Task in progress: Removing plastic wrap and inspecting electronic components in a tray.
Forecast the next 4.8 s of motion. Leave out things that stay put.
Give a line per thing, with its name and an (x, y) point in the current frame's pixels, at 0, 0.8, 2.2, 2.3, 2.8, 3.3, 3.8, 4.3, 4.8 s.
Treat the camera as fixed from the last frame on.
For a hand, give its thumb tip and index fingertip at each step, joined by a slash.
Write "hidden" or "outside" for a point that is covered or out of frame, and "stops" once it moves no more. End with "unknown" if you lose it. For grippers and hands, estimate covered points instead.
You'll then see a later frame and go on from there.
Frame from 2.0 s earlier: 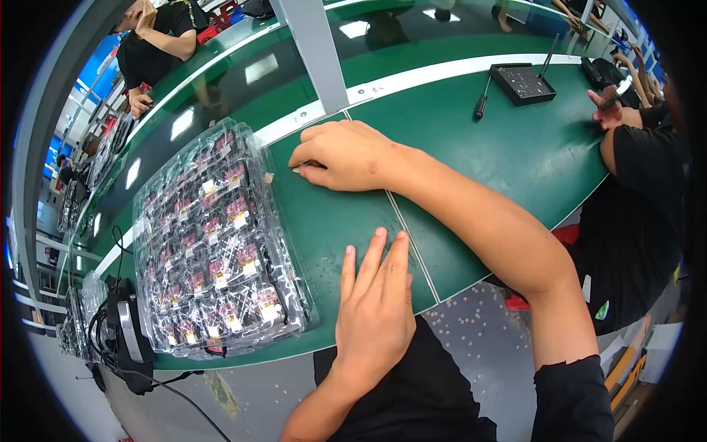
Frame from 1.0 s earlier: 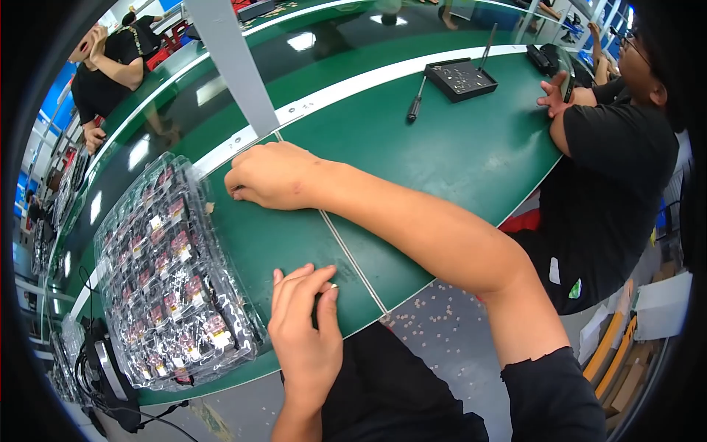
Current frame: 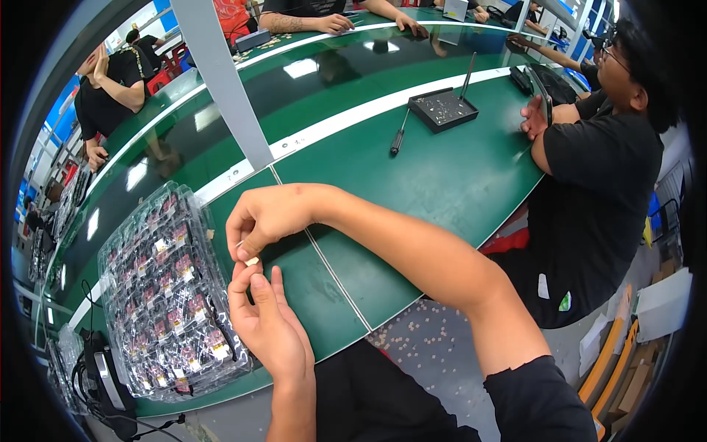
metal tweezers: (237, 246) (244, 253) hidden hidden hidden hidden hidden hidden (233, 224)
small pale yellow sticker scrap: (252, 262) (260, 267) (302, 276) (308, 278) (315, 295) hidden hidden hidden hidden
left hand: (251, 277)/(252, 263) (253, 276)/(254, 262) (303, 288)/(299, 279) (308, 288)/(305, 281) (307, 294)/(301, 295) (314, 290)/(297, 298) (334, 298)/(324, 288) (433, 386)/(445, 384) (428, 367)/(434, 364)
right hand: (244, 260)/(243, 256) (248, 267)/(246, 261) (228, 240)/(234, 243) (233, 237)/(238, 240) (232, 236)/(237, 239) (226, 237)/(232, 240) unknown

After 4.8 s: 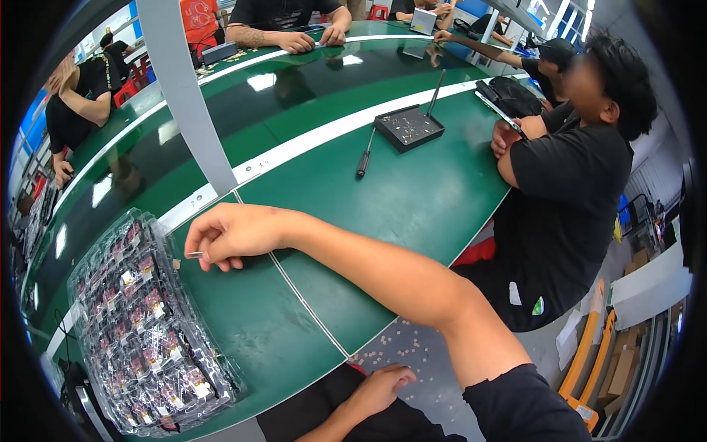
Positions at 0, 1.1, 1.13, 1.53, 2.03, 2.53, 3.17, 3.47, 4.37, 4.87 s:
metal tweezers: (196, 254) (198, 212) (198, 213) (229, 148) (274, 131) (265, 140) (258, 136) (263, 133) (254, 143) (252, 147)
right hand: (206, 259)/(196, 260) (204, 221)/(187, 217) (203, 221)/(186, 216) (238, 132)/(234, 133) (286, 107)/(281, 109) (268, 122)/(263, 125) (256, 136)/(252, 135) (260, 134)/(256, 128) (256, 141)/(251, 138) (254, 143)/(250, 143)

